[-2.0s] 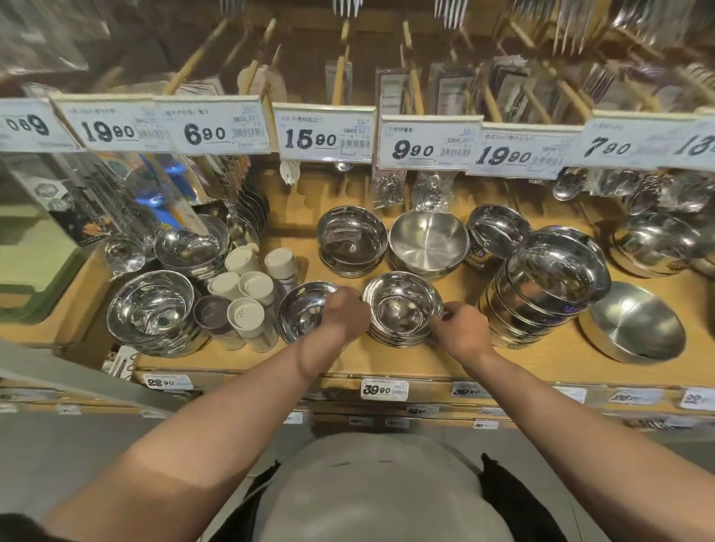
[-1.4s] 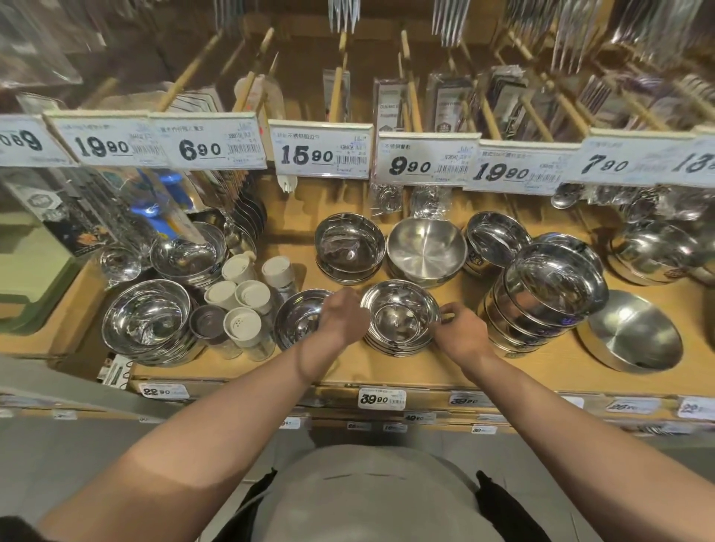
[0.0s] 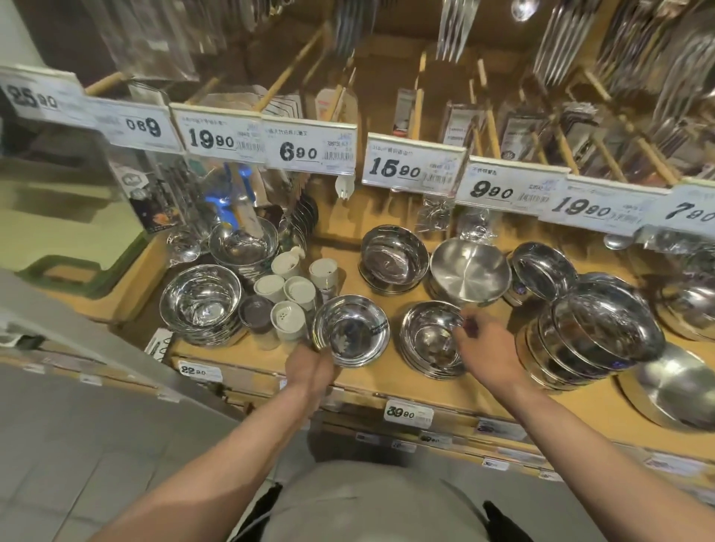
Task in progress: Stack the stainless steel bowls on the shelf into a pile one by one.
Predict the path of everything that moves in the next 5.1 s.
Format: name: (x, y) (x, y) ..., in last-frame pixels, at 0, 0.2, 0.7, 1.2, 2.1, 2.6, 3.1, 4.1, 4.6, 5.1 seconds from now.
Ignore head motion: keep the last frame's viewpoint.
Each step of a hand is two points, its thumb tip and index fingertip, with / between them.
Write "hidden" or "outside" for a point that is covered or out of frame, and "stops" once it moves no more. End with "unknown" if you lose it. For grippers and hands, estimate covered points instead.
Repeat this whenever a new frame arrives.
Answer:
shallow rimmed steel bowl: (351, 330) (355, 331) (395, 307) (455, 316) (446, 331) (444, 329) (439, 332) stops
brushed steel bowl: (670, 388) (670, 388) (670, 388) (670, 388) (670, 388) (670, 388) (670, 388) (670, 388) (686, 388) (657, 384)
left hand: (334, 338)/(334, 342) (339, 344)/(339, 347) (356, 280)/(366, 291) (425, 301)/(422, 296) (401, 333)/(412, 332) (396, 329)/(400, 333) (416, 322)/(411, 320) (714, 430)/outside outside (669, 386)/(653, 384)
right hand: (455, 328)/(456, 323) (459, 330)/(458, 325) (477, 313)/(471, 308) (491, 338)/(484, 343) (483, 337)/(472, 338) (481, 336)/(471, 341) (485, 338)/(479, 339) outside outside outside

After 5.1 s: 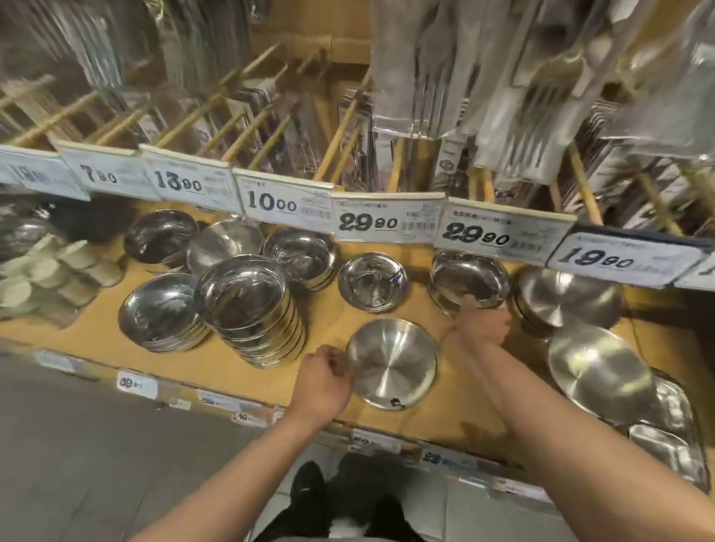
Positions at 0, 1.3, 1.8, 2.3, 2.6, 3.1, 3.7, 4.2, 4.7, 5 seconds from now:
brushed steel bowl: (391, 363) (347, 355) (342, 355) (346, 357) (354, 360) stops
deep polished steel bowl: (469, 280) (440, 353) (446, 381) (453, 386) stops
shallow rimmed steel bowl: hidden (457, 294) (457, 294) (457, 294) (457, 294) (457, 294) (455, 295) (377, 328) (309, 382) (297, 388)
left hand: (351, 361)/(347, 360) (319, 375)/(318, 382) (317, 378)/(317, 388) (323, 388)/(320, 392) (354, 363)/(343, 350) (418, 313)/(422, 319) (438, 309)/(433, 310) (341, 340)/(347, 350) (269, 397)/(281, 403) (258, 412)/(271, 414)
right hand: (466, 294)/(494, 315) (450, 385)/(469, 376) (459, 415)/(474, 404) (462, 421)/(482, 414) (469, 407)/(488, 398) (485, 363)/(493, 352) (474, 380)/(473, 365) (451, 343)/(439, 340) (388, 292)/(400, 285) (384, 313)/(384, 299)

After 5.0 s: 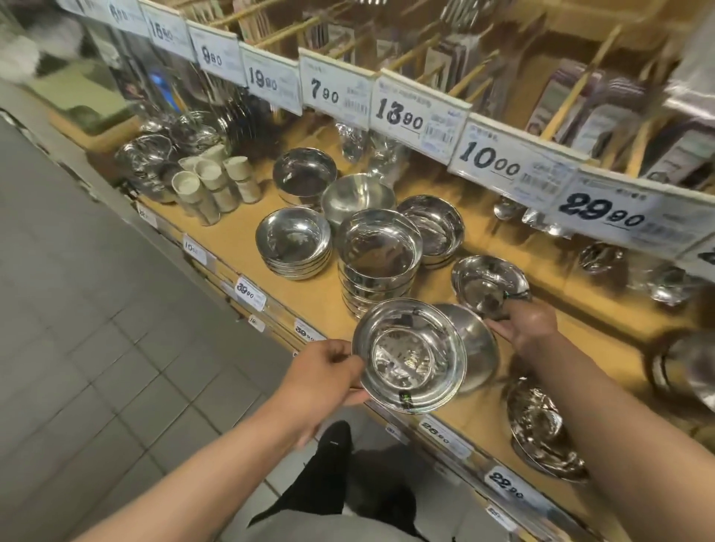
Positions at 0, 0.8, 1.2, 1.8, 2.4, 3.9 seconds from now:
shallow rimmed steel bowl: (409, 354) (318, 339) (228, 279) (248, 210) (286, 221) (277, 224)
shallow steel bowl with sticker: (490, 286) (502, 339) (373, 353) (274, 263) (286, 220) (287, 220)
left hand: (363, 360)/(373, 367) (284, 332)/(283, 346) (204, 279)/(202, 285) (226, 209)/(219, 201) (274, 216)/(271, 210) (266, 213)/(264, 217)
right hand: (496, 317)/(498, 303) (517, 374)/(522, 364) (353, 408)/(388, 376) (265, 290)/(290, 274) (268, 243)/(302, 236) (270, 243)/(299, 236)

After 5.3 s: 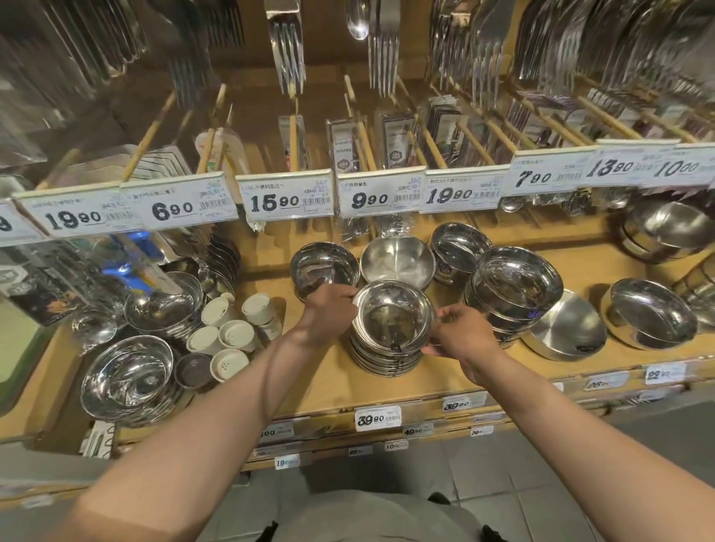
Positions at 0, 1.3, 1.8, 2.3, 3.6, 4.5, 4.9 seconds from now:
deep polished steel bowl: (324, 269) (324, 269) (325, 273) (326, 276) (304, 263) (313, 259) (281, 256)
brushed steel bowl: (397, 263) (397, 263) (397, 263) (397, 263) (395, 260) (393, 269) (360, 268)
left hand: (354, 307)/(363, 307) (331, 300)/(328, 297) unknown
right hand: (421, 327)/(428, 319) (425, 315)/(434, 306) (431, 309)/(426, 315) (421, 283)/(415, 291) (417, 269)/(419, 273) (408, 265)/(412, 272) (371, 265)/(376, 272)

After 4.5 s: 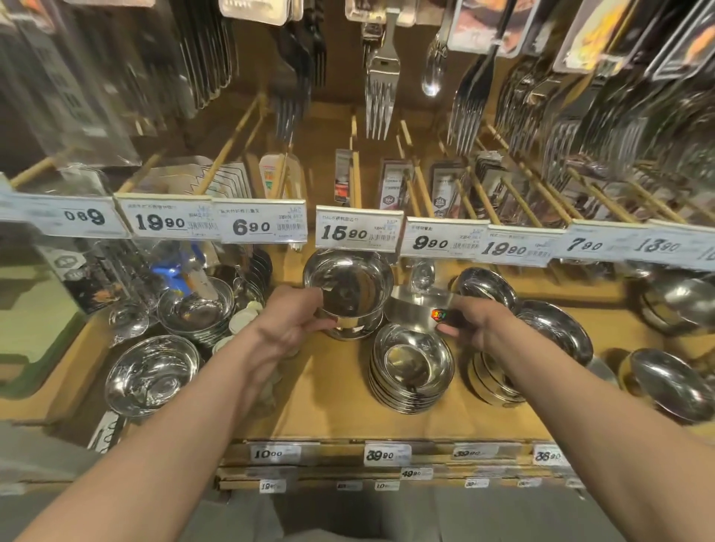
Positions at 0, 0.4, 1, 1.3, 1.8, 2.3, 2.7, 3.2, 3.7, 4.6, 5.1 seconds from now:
deep polished steel bowl: (347, 285) (318, 278) (283, 280) (282, 297) (300, 385) outside (661, 495) (699, 398) (682, 394) (683, 433) (692, 440)
brushed steel bowl: (422, 306) (391, 300) (362, 309) (354, 328) (434, 386) outside outside outside (619, 376) (588, 375) (590, 383)
left hand: (322, 308)/(328, 305) (296, 303)/(299, 301) (259, 306)/(259, 303) (252, 332)/(257, 321) (265, 423)/(271, 419) outside (617, 522)/(626, 519) (662, 427)/(649, 422) (642, 441)/(666, 437) (656, 486)/(660, 478) (656, 489)/(675, 490)
right hand: (438, 304)/(439, 311) (404, 299)/(405, 306) (386, 315)/(387, 319) (374, 335)/(379, 333) (469, 420)/(472, 415) outside outside outside (630, 387)/(629, 385) (606, 387)/(602, 386) (610, 394)/(593, 385)

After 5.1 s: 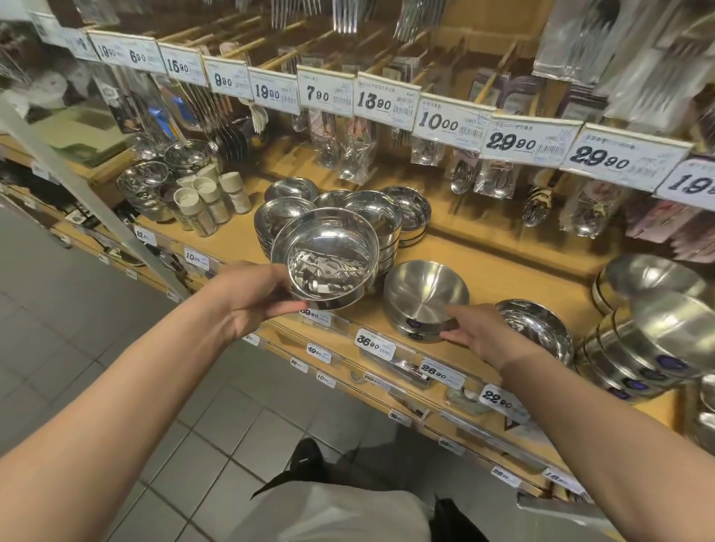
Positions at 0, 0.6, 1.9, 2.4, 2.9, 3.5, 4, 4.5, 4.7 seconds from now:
deep polished steel bowl: (325, 257) (323, 257) (312, 262) (311, 260) (306, 258) (382, 261) (531, 314) (523, 309) (518, 311)
brushed steel bowl: (426, 295) (427, 292) (431, 292) (428, 291) (427, 288) (442, 287) stops
left hand: (295, 287)/(297, 285) (291, 287)/(294, 283) (282, 291)/(285, 289) (283, 287)/(283, 285) (276, 285)/(282, 284) (344, 286)/(353, 283) (488, 326)/(494, 319) (487, 297)/(482, 302) (485, 278)/(490, 285)
right hand: (435, 308)/(448, 311) (456, 309)/(456, 307) (458, 315)/(456, 317) (454, 316)/(456, 311) (448, 311)/(454, 314) (506, 306)/(495, 317) (590, 329)/(573, 335) (572, 321)/(554, 330) (551, 329)/(540, 330)

